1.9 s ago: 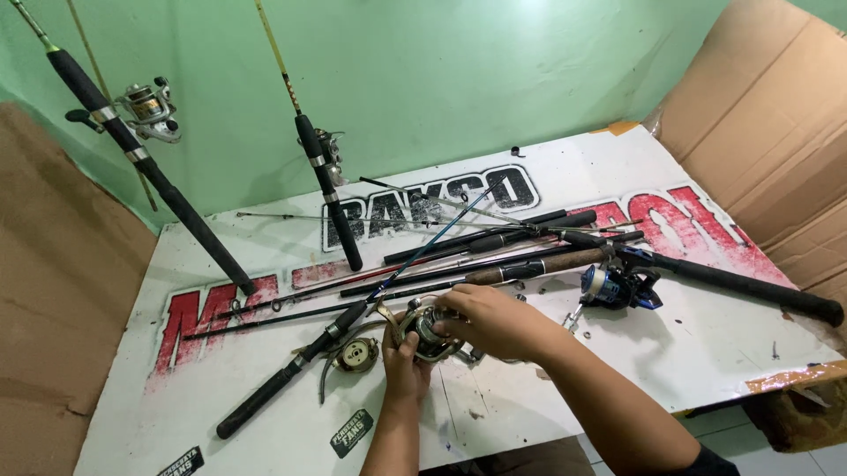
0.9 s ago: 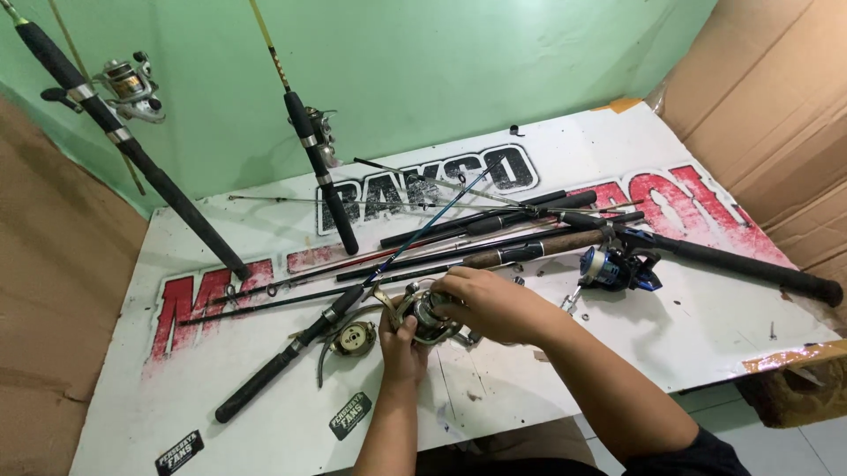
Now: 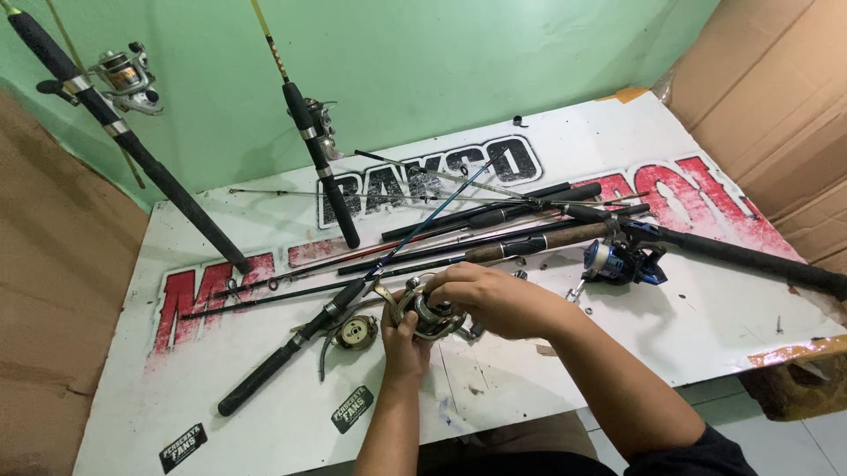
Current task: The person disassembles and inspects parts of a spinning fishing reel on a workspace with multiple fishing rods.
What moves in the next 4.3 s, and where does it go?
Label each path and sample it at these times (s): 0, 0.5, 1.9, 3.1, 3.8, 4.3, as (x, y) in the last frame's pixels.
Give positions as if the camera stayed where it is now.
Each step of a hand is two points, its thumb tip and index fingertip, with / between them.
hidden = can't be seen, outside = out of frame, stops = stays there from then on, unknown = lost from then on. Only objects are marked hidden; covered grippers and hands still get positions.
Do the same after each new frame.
silver reel rotor with bail wire: (433, 309) (437, 310) (421, 294) (434, 304) (455, 284) (500, 267)
left hand: (413, 311)/(409, 291) (416, 313)/(410, 293) (412, 319)/(408, 291) (422, 326)/(413, 293) (409, 309)/(416, 298) (414, 309)/(411, 290)
right hand: (450, 314)/(430, 303) (449, 312)/(432, 288) (471, 296)/(475, 272) (476, 293)/(479, 264) (451, 314)/(462, 273) (491, 289)/(506, 259)

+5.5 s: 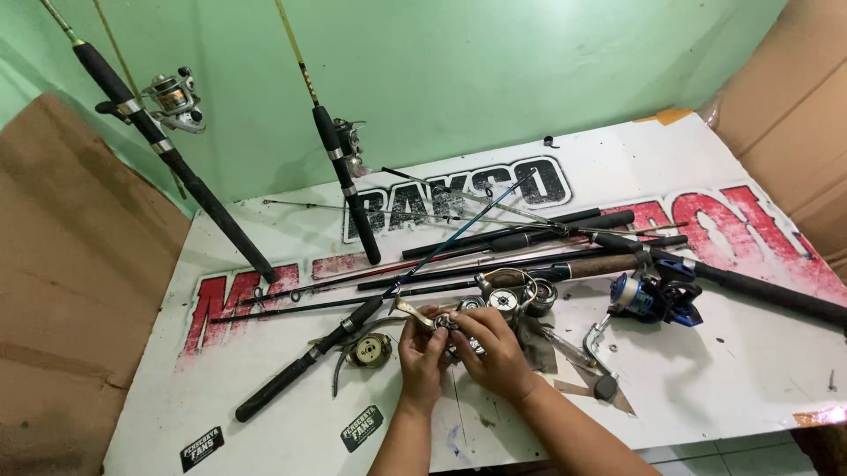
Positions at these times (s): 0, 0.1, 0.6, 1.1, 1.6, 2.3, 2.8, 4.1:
left hand: (440, 329)/(435, 309) (440, 330)/(435, 309) (443, 328)/(444, 309) (437, 328)/(443, 309) (453, 332)/(446, 307) stops
right hand: (456, 336)/(455, 313) (454, 336)/(450, 315) (453, 334)/(453, 320) (465, 324)/(468, 312) (467, 320)/(473, 308) (470, 322)/(475, 313) (473, 319)/(475, 311) (474, 316)/(472, 308)

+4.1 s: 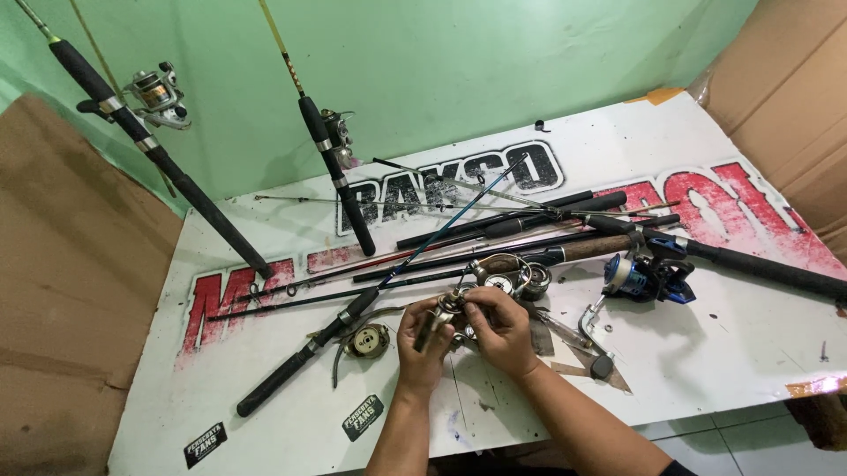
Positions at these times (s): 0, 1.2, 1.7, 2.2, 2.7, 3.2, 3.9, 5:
spinning reel body with gold foot: (445, 311) (433, 321) (433, 321) (432, 321) (431, 318) (416, 313) (448, 322) (447, 321)
gray cleaning rag: (540, 332) (540, 332) (540, 332) (540, 332) (540, 332) (529, 328) (472, 298) (469, 300)
left hand: (452, 328)/(436, 302) (415, 321)/(436, 304) (421, 321)/(436, 305) (420, 320)/(435, 305) (417, 319)/(431, 305) (408, 322)/(419, 301) (435, 322)/(446, 305) (446, 318)/(449, 308)
right hand: (468, 308)/(467, 299) (454, 327)/(450, 315) (448, 327)/(449, 320) (445, 335)/(444, 318) (453, 331)/(453, 316) (530, 322)/(533, 313) (485, 316)/(487, 312) (464, 316)/(481, 296)

